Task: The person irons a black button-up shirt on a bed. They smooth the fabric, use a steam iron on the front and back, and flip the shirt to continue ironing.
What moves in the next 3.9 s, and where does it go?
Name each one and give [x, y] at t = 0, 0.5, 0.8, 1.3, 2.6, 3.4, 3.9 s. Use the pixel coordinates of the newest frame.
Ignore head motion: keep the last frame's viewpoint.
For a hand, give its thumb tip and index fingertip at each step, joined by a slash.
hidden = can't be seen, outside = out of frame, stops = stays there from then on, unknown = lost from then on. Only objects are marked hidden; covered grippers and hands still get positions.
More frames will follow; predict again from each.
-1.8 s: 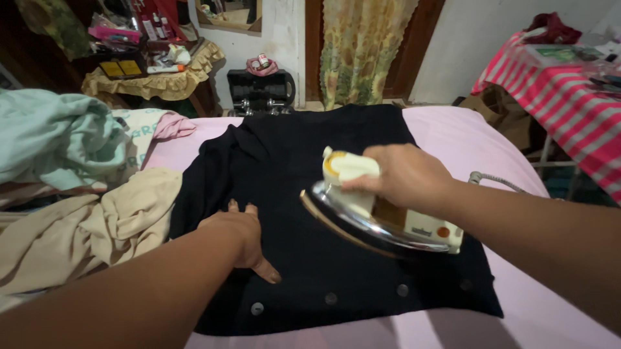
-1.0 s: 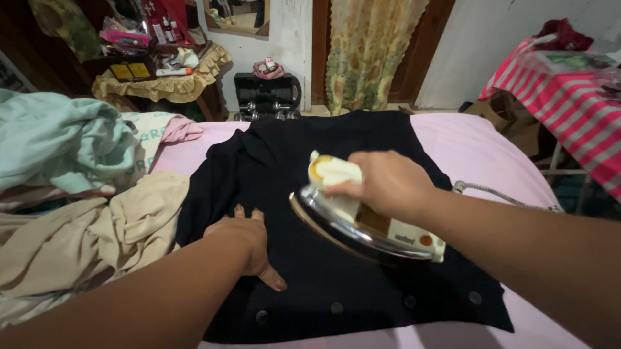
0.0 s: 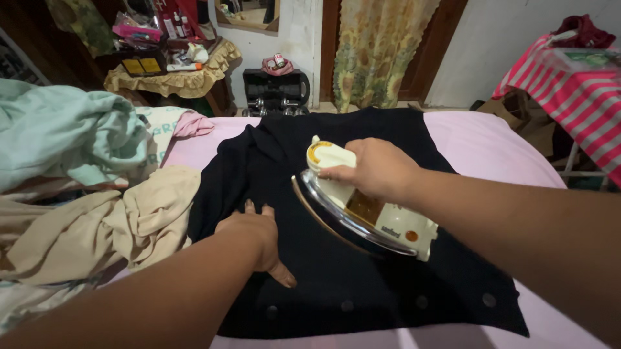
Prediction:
cream and chrome iron: [363, 207] [358, 206] [358, 212] [355, 211] [442, 215] [447, 228] [352, 259]
left hand: [290, 292]/[264, 204] [291, 290]/[265, 204] [292, 292]/[266, 205] [291, 295]/[265, 205] [289, 290]/[264, 206] [272, 279]/[239, 217] [217, 255]/[217, 225]
right hand: [321, 178]/[344, 175] [314, 175]/[342, 169] [315, 194]/[332, 186] [309, 183]/[333, 179] [405, 180]/[434, 170] [412, 216]/[424, 207] [311, 260]/[326, 238]

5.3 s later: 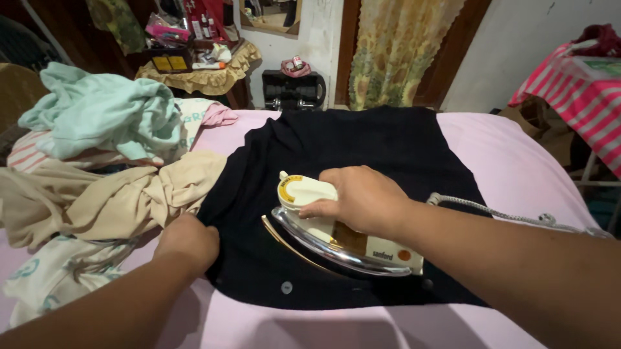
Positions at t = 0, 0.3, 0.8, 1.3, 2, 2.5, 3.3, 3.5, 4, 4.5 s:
cream and chrome iron: [343, 233] [336, 242] [369, 224] [485, 220] [453, 205] [433, 214] [384, 194] [368, 190] [343, 188] [322, 235]
left hand: [210, 232]/[197, 237] [208, 227]/[188, 222] [276, 217]/[267, 184] [322, 249]/[298, 197] [311, 269]/[299, 201] [306, 266]/[296, 198] [303, 231]/[276, 179] [281, 233]/[258, 180] [247, 179]/[251, 166] [233, 183]/[238, 178]
right hand: [299, 217]/[324, 207] [294, 240]/[310, 218] [325, 192]/[352, 178] [450, 179]/[486, 167] [413, 175]/[434, 170] [395, 202]/[405, 189] [347, 176]/[366, 172] [330, 171]/[351, 168] [304, 166]/[320, 164] [282, 240]/[298, 219]

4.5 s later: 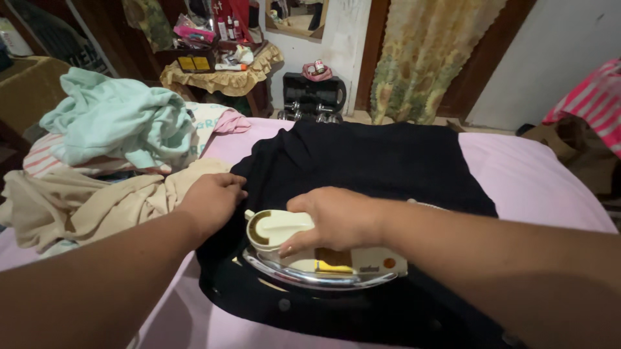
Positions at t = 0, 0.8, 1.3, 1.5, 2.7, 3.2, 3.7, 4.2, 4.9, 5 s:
cream and chrome iron: [325, 252] [467, 224] [467, 239] [461, 223] [367, 225] [407, 245] [537, 241] [547, 257] [460, 255] [447, 256]
left hand: [239, 190]/[244, 185] [296, 266]/[272, 210] [296, 282]/[273, 216] [295, 280]/[273, 228] [281, 252]/[269, 225] [309, 250]/[297, 215] [315, 276]/[302, 216] [312, 275]/[299, 218] [296, 271]/[282, 213] [295, 270]/[281, 214]
right hand: [282, 255]/[302, 232] [424, 189]/[447, 183] [428, 212]/[442, 203] [423, 190]/[443, 187] [328, 212]/[338, 200] [360, 226]/[383, 206] [500, 198]/[531, 193] [509, 223]/[515, 222] [421, 243]/[431, 236] [409, 246]/[418, 236]

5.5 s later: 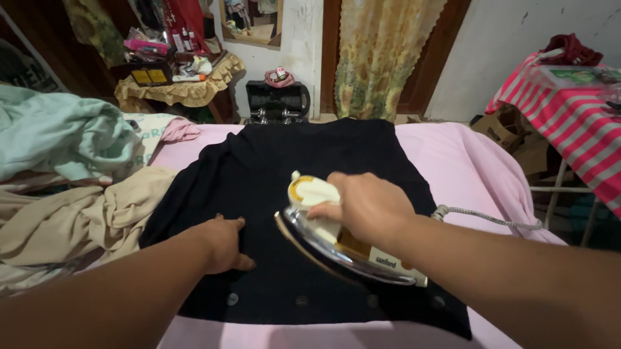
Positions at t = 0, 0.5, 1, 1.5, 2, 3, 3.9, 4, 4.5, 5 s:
cream and chrome iron: [351, 238] [406, 222] [440, 239] [372, 251] [334, 227] [345, 224] [284, 255] [274, 256] [263, 253] [346, 235]
left hand: [250, 269]/[240, 218] [253, 272]/[242, 217] [255, 269]/[241, 218] [242, 272]/[241, 218] [245, 279]/[243, 219] [250, 281]/[243, 218] [178, 262]/[151, 266] [181, 261]/[162, 265] [177, 243]/[165, 245] [206, 229]/[167, 196]
right hand: [304, 217]/[332, 200] [366, 184]/[397, 178] [390, 220]/[398, 211] [325, 249]/[343, 232] [300, 192]/[325, 188] [315, 202]/[331, 193] [269, 251]/[286, 233] [257, 252]/[275, 233] [234, 249]/[262, 226] [312, 222]/[335, 202]

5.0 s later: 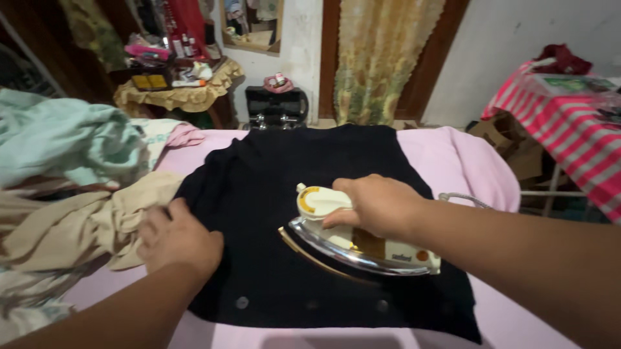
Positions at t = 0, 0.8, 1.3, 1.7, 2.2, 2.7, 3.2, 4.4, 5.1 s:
cream and chrome iron: [362, 238] [504, 217] [526, 201] stops
black button-up shirt: [313, 231] [313, 231] [313, 231] [315, 228] [315, 227] [327, 233] [330, 232] [328, 232] [324, 237]
left hand: [214, 234]/[175, 202] [287, 259]/[256, 226] [267, 245]/[245, 221] [251, 242]/[248, 235] [257, 233]/[243, 234] [239, 242]/[211, 220] [248, 256]/[243, 245] [241, 249]/[237, 217] [267, 258]/[266, 229]
right hand: [320, 227]/[342, 207] [469, 179]/[505, 183] [496, 164]/[528, 146] [414, 231]/[437, 225] [433, 232]/[431, 225] [458, 254]/[472, 258] [444, 226]/[455, 228] [458, 226]/[444, 212] [448, 239]/[429, 207]

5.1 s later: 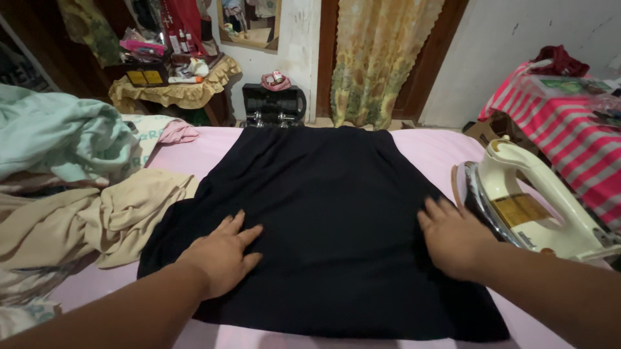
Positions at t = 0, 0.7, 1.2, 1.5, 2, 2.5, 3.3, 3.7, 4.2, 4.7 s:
cream and chrome iron: [521, 207] [521, 211] [516, 192] [429, 182] [374, 203] [378, 218] [383, 208] [383, 208] [383, 208] [378, 211]
left hand: [257, 258]/[257, 227] [261, 257]/[256, 226] [241, 261]/[252, 250] [238, 257]/[252, 247] [256, 271]/[238, 224] [252, 268]/[236, 224] [253, 261]/[237, 221] [253, 262]/[237, 221] [253, 269]/[237, 222] [252, 279]/[238, 236]
right hand: [440, 239]/[422, 206] [492, 177]/[521, 188] [495, 154]/[525, 168] [409, 162]/[423, 148] [346, 199]/[355, 182] [350, 213]/[362, 193] [482, 241]/[490, 216] [495, 243]/[504, 218] [405, 164]/[408, 151] [331, 204]/[355, 187]

